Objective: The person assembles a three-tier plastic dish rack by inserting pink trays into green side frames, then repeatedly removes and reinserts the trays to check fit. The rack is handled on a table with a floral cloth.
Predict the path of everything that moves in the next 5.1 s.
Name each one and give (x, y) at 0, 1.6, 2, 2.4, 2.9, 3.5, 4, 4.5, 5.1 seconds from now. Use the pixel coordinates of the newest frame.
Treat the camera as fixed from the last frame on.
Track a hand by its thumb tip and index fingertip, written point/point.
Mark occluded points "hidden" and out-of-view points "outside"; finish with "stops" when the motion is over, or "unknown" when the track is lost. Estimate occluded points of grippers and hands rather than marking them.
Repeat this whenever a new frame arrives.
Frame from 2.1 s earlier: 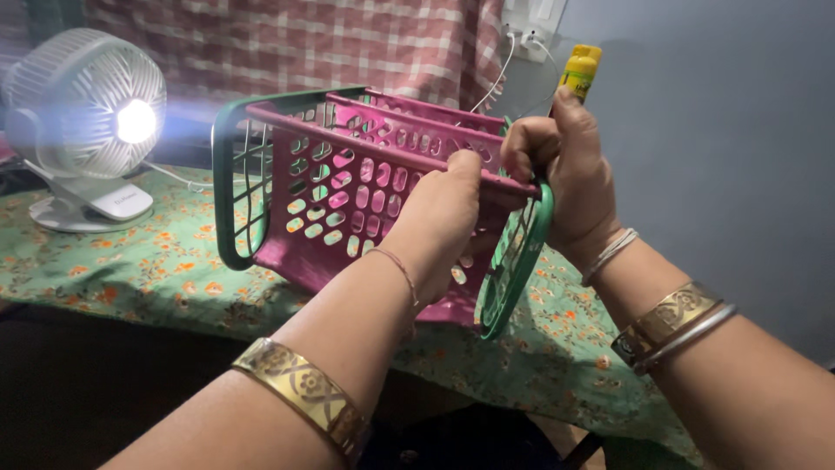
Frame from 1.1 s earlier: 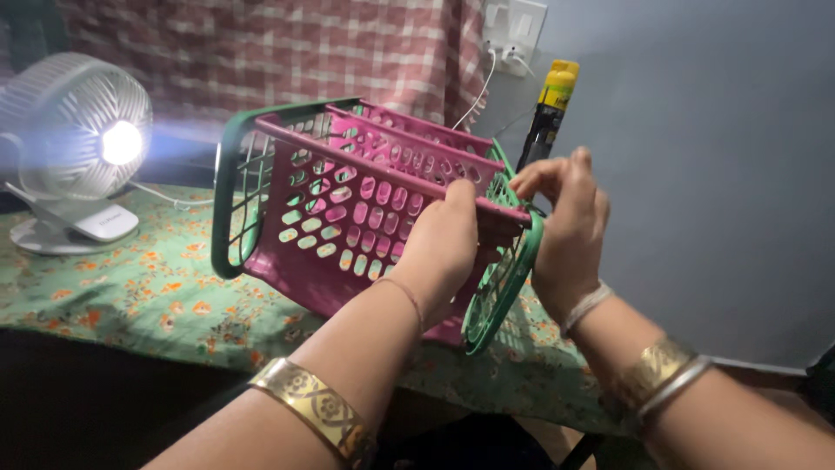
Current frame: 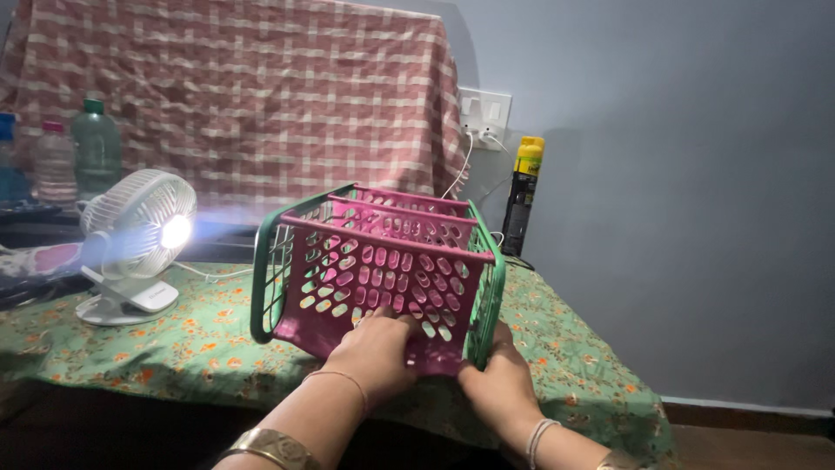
pink and green three-tier plastic rack: (381, 272) (427, 202) (431, 204) (433, 208) (436, 213) (421, 213) stops
left hand: (414, 370)/(412, 333) (445, 90)/(483, 64) (465, 104)/(424, 44) (507, 79)/(472, 114) (460, 117)/(462, 115) (518, 106)/(517, 106) (517, 111)/(519, 102) unknown
right hand: (458, 360)/(478, 328) (575, 72)/(552, 101) (532, 116)/(536, 118) (542, 100)/(548, 106) (546, 97)/(551, 108) (544, 101)/(529, 114) (554, 107)/(544, 121) (523, 131)/(540, 118) (524, 128)/(535, 122)

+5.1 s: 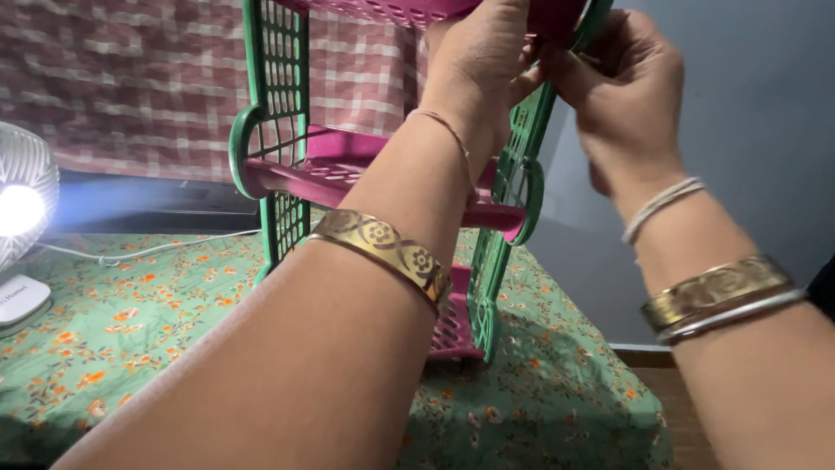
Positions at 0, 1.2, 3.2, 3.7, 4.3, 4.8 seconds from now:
left hand: outside/(541, 3) outside unknown
right hand: (545, 46)/(562, 36) (557, 58)/outside outside/(572, 25) outside/(569, 22) (566, 12)/outside (562, 20)/(581, 18)

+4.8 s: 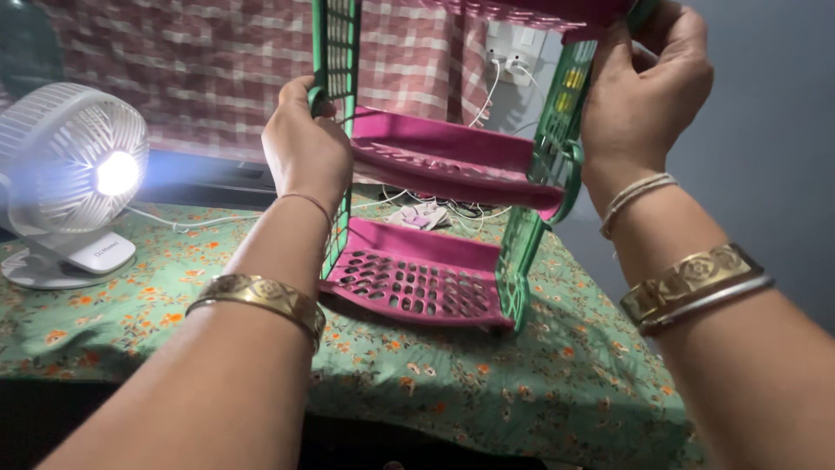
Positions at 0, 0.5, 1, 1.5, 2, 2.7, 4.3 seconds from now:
pink and green three-tier plastic rack: (446, 159) (441, 160) (440, 161) (435, 150) (436, 154) (444, 140) (445, 132)
left hand: (320, 115)/(316, 80) (328, 116)/(316, 83) (330, 117)/(321, 82) (310, 99)/(319, 73) (320, 99)/(320, 73) (326, 91)/(328, 77) (336, 42)/outside
right hand: (612, 11)/(632, 9) (604, 23)/(613, 40) (598, 21)/(607, 31) (341, 144)/(338, 134) (328, 153)/(333, 146) (329, 151)/(334, 148) (360, 116)/(356, 129)

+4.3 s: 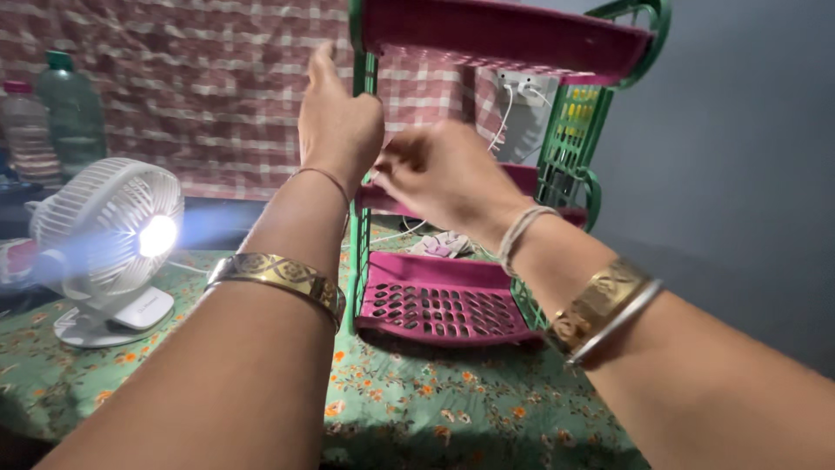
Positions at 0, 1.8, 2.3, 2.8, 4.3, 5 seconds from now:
pink and green three-tier plastic rack: (472, 176) (457, 172) (457, 183) (456, 193) (437, 179) (452, 166)
left hand: (363, 104)/(321, 38) (574, 42)/(600, 21) unknown
right hand: (390, 172)/(387, 184) (600, 58)/(600, 63) (622, 102)/(632, 106) (621, 104)/(635, 114) (511, 193)/(541, 190) (526, 189)/(537, 203)

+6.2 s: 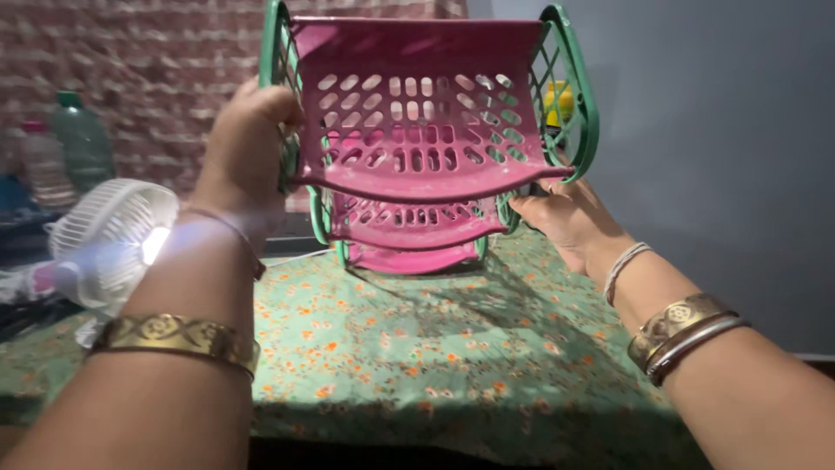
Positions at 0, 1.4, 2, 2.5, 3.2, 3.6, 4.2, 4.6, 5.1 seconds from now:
pink and green three-tier plastic rack: (417, 150) (419, 274) (404, 281) (411, 282) (429, 284) (465, 255) (470, 248) (448, 257) (435, 256)
left hand: (291, 107)/(300, 92) (462, 367)/(456, 308) (507, 384)/(495, 311) (493, 378)/(464, 327) (477, 331)/(410, 304) (464, 309)/(418, 307) (471, 328)/(435, 332) (481, 341)/(469, 321) (472, 340)/(472, 325)
right hand: (514, 201)/(507, 179) (560, 339)/(549, 345) (568, 298)/(525, 315) (528, 317)/(521, 322) (527, 356)/(522, 337) (553, 299)/(547, 300) (565, 297)/(556, 298) (551, 303)/(540, 300) (533, 307)/(529, 301)

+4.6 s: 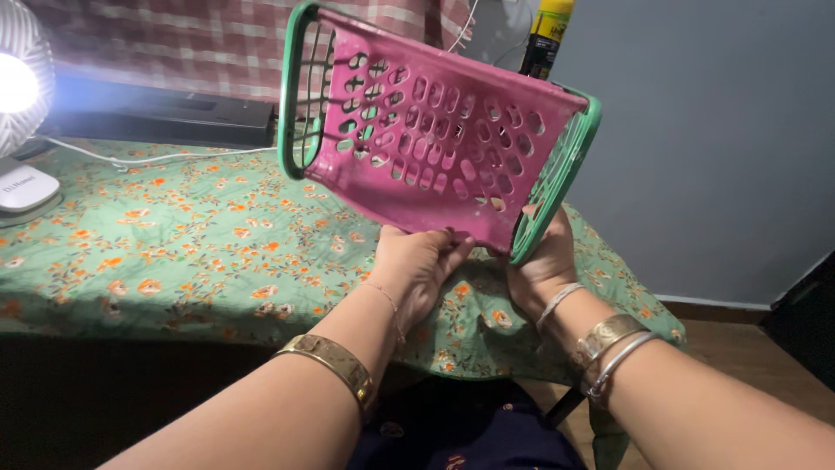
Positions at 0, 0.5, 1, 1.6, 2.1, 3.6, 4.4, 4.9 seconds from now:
pink and green three-tier plastic rack: (433, 133) (417, 130) (416, 135) (410, 119) (422, 122) (415, 120) (421, 125) (428, 129)
right hand: (531, 198)/(520, 195) (511, 202)/(506, 196) (512, 202)/(504, 185) (515, 198)/(500, 195) (520, 189)/(510, 191) (495, 190)/(478, 195) (507, 183)/(487, 174) (512, 187)/(496, 182)

